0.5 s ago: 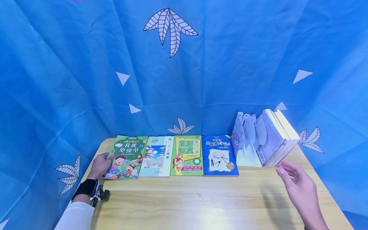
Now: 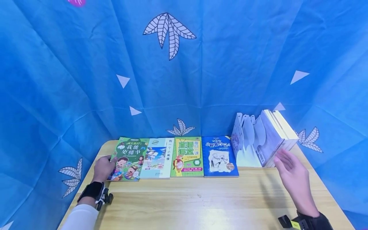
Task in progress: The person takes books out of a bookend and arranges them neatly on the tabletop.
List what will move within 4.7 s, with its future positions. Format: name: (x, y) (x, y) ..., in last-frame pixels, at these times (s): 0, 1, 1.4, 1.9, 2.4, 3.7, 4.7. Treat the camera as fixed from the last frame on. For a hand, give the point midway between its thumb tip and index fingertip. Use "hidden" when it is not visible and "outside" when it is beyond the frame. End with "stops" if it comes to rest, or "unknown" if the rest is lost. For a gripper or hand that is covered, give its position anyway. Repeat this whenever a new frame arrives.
pale lavender book with a deer: (270, 137) (268, 137) (268, 136) (271, 140) (286, 141) (207, 188) (192, 200)
left hand: (108, 158) (116, 156) (131, 158) (138, 159) (144, 158) (171, 186) (170, 197)
right hand: (275, 153) (265, 149) (267, 151) (274, 151) (295, 149) (222, 176) (206, 185)

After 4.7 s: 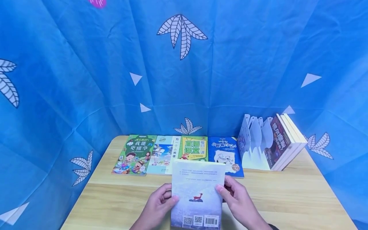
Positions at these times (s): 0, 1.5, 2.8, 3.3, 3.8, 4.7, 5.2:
pale lavender book with a deer: (197, 195) (125, 194) hidden (112, 200) stops
dark red Sherlock Holmes book: (278, 140) (278, 140) (274, 139) (275, 137) (281, 140) (294, 148) (257, 162)
left hand: (175, 193) (104, 186) unknown
right hand: (211, 182) (283, 158) (273, 149) (271, 156) (284, 156) (312, 160) (269, 166)

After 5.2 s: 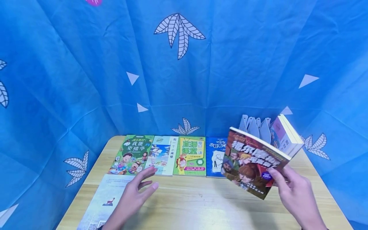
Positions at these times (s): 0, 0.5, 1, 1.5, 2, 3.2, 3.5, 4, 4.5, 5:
dark red Sherlock Holmes book: (254, 163) (215, 183) (200, 193) (193, 196) (164, 192) (152, 202) stops
left hand: (153, 174) (174, 184) (178, 193) (171, 190) (144, 183) (132, 199) (131, 202) (132, 206) (139, 206) (138, 202)
right hand: (267, 167) (228, 182) (211, 188) (211, 188) (272, 156) (292, 151) (290, 152) stops

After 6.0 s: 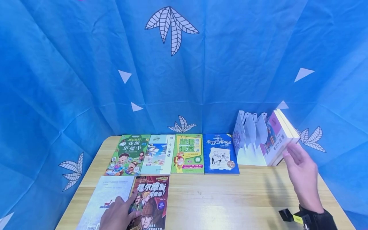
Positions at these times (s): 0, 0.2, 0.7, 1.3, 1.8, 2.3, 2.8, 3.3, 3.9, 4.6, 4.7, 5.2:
pink and white illustrated book: (275, 137) (275, 138) (268, 137) (269, 135) (268, 136) (270, 133) (276, 142) (291, 156) (258, 177) (216, 201) (214, 203) (205, 204)
left hand: (135, 204) (135, 203) (136, 203) (136, 204) (136, 204) (136, 205) (145, 203) (154, 198) (171, 189) (190, 198) (190, 200) (187, 206)
right hand: (285, 146) (283, 146) (275, 143) (275, 144) (265, 144) (267, 141) (276, 150) (297, 163) (265, 175) (222, 193) (220, 194) (212, 197)

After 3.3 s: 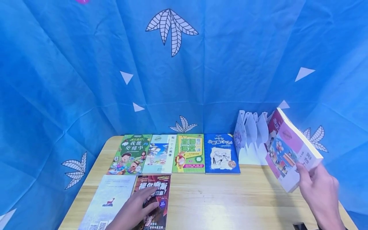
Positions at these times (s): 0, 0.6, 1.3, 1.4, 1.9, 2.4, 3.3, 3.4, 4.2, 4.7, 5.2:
pink and white illustrated book: (292, 156) (258, 176) (216, 200) (214, 202) (206, 203) (198, 199) (187, 201) stops
red Diary of a Wimpy Kid book: (278, 128) (278, 128) (278, 128) (278, 128) (278, 128) (278, 128) (278, 128) (278, 128) (278, 128) (278, 128) (269, 136)
left hand: (156, 197) (172, 187) (190, 197) (190, 198) (188, 205) (184, 195) (176, 198) (175, 200) (169, 203) stops
right hand: (297, 162) (265, 174) (222, 192) (220, 194) (212, 196) (216, 191) (258, 170) (262, 168) (293, 159) (290, 151) (278, 150)

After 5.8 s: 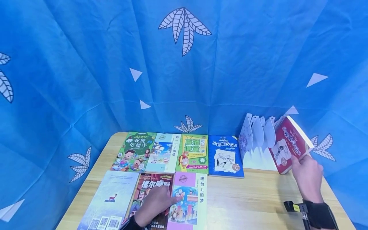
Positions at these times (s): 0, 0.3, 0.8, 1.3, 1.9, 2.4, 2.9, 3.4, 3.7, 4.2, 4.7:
red Diary of a Wimpy Kid book: (289, 145) (291, 151) (306, 157) (299, 166) (266, 177) (246, 188) (238, 195) (237, 198) (238, 202) (233, 208) (232, 209)
left hand: (172, 203) (171, 199) (174, 186) (181, 176) (193, 177) (208, 182) (212, 186) (215, 191) (216, 194) (213, 202) (209, 201)
right hand: (292, 159) (299, 163) (321, 168) (317, 173) (281, 177) (259, 184) (251, 189) (256, 185) (263, 181) (265, 182) (265, 183)

